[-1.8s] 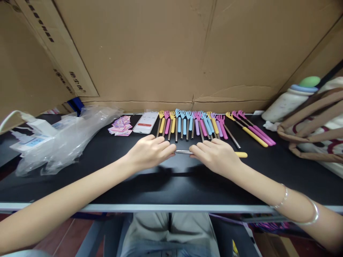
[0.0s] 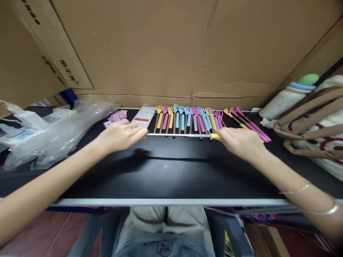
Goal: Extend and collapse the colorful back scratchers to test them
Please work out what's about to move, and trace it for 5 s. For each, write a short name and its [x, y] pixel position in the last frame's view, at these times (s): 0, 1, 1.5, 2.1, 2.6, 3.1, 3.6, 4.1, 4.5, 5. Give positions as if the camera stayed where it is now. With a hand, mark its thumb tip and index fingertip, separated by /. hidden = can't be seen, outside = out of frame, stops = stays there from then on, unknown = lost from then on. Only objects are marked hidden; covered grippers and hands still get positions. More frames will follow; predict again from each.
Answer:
yellow telescopic back scratcher: [190, 135] [189, 144] [189, 134] [193, 136] [195, 129] [184, 130] [184, 140] [187, 132] [185, 134] [187, 139]
left hand: [145, 134]/[138, 135] [166, 142]/[157, 142] [119, 131]/[110, 131] [122, 132]/[122, 128] [120, 127]/[114, 126] [132, 126]/[128, 129] [169, 139]/[163, 142] [160, 133]/[154, 128] [162, 134]/[155, 129] [168, 138]/[162, 135]
right hand: [219, 135]/[220, 136] [192, 144]/[201, 146] [248, 137]/[257, 138] [253, 138]/[254, 138] [262, 134]/[264, 135] [231, 133]/[234, 136] [195, 140]/[201, 142] [208, 137]/[212, 135] [202, 138]/[208, 139] [196, 144]/[199, 141]

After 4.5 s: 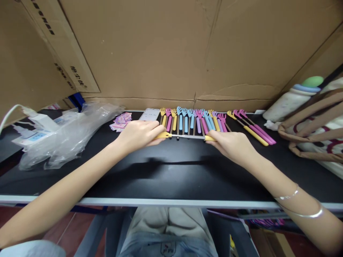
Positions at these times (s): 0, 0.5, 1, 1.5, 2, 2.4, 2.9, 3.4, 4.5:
yellow telescopic back scratcher: [189, 136] [191, 142] [192, 146] [191, 134] [199, 129] [198, 129] [197, 123] [195, 137] [189, 131]
left hand: [166, 136]/[159, 132] [172, 141]/[167, 137] [177, 144]/[174, 145] [151, 131]/[147, 130] [115, 123]/[110, 124] [110, 125]/[106, 123] [101, 122]/[99, 120] [150, 135]/[148, 138] [139, 130]/[133, 129]
right hand: [205, 140]/[211, 141] [200, 146]/[203, 144] [196, 147]/[199, 145] [222, 138]/[229, 138] [281, 137]/[286, 137] [280, 136]/[283, 135] [276, 129]/[276, 125] [215, 137]/[216, 138] [227, 136]/[230, 133]

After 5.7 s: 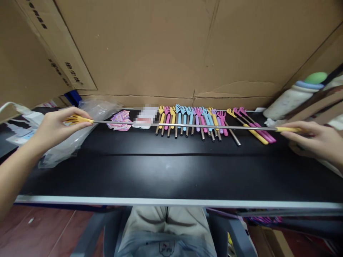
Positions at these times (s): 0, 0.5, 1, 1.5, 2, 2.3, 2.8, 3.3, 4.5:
yellow telescopic back scratcher: [188, 126] [189, 124] [184, 122] [183, 131] [179, 129] [185, 138] [186, 146] [190, 126] [193, 131]
left hand: [93, 124]/[88, 121] [91, 121]/[86, 116] [77, 112]/[73, 109] [152, 121]/[147, 122] [152, 122]/[148, 121] [161, 136]/[160, 132] [167, 143]/[161, 145] [111, 120]/[102, 125] [120, 131]/[113, 133]

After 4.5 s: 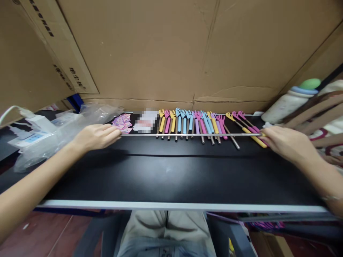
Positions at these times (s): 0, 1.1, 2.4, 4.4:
yellow telescopic back scratcher: [193, 135] [186, 145] [187, 129] [188, 139]
left hand: [121, 134]/[114, 136] [169, 142]/[164, 144] [114, 125]/[109, 124] [121, 139]/[117, 139]
right hand: [258, 137]/[265, 139] [193, 147]/[196, 146] unknown

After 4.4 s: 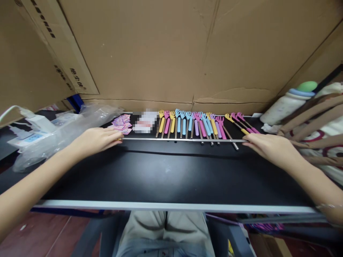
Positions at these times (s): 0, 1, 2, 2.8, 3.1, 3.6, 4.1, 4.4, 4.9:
yellow telescopic back scratcher: [188, 140] [186, 141] [179, 149] [178, 152] [179, 151] [180, 151] [180, 151] [182, 150] [187, 147]
left hand: [121, 140]/[117, 140] [170, 140]/[162, 142] [157, 149]/[158, 147] [154, 155]/[155, 147] [150, 155]/[151, 146] [150, 154]/[151, 146] [151, 154]/[151, 145] [153, 154]/[152, 143] [150, 151]/[151, 144]
right hand: [246, 142]/[248, 142] [188, 142]/[196, 143] [202, 151]/[204, 150] [204, 154]/[205, 151] [205, 154]/[206, 152] [206, 154]/[207, 152] [206, 154]/[206, 152] [202, 155]/[200, 152] [204, 149]/[202, 148]

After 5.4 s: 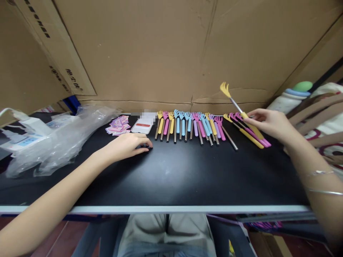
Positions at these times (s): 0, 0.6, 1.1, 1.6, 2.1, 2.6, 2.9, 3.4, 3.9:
yellow telescopic back scratcher: [241, 111] [242, 131] stops
pink back scratcher with bare metal shaft: [226, 133] [226, 133] [226, 133] [226, 133] [229, 130] [232, 131] [235, 126] [186, 138] [174, 150]
pink handle sleeve: [221, 133] [221, 133] [221, 133] [221, 133] [226, 131] [228, 133] [233, 127] [190, 143] [178, 157]
left hand: [149, 148]/[150, 148] [149, 146]/[150, 149] [149, 148]/[151, 147] [150, 148]/[151, 146] [149, 148]/[153, 145] [150, 147]/[153, 145] [150, 146]/[154, 144] [148, 141]/[153, 140] [162, 151]/[165, 148]
right hand: [242, 120]/[245, 120] [242, 135]/[247, 135] [240, 135]/[247, 133] [221, 134]/[220, 132] [228, 137]/[230, 133] [233, 138]/[230, 132] [238, 132]/[236, 127] [204, 143]/[196, 142] [188, 154]/[182, 154]

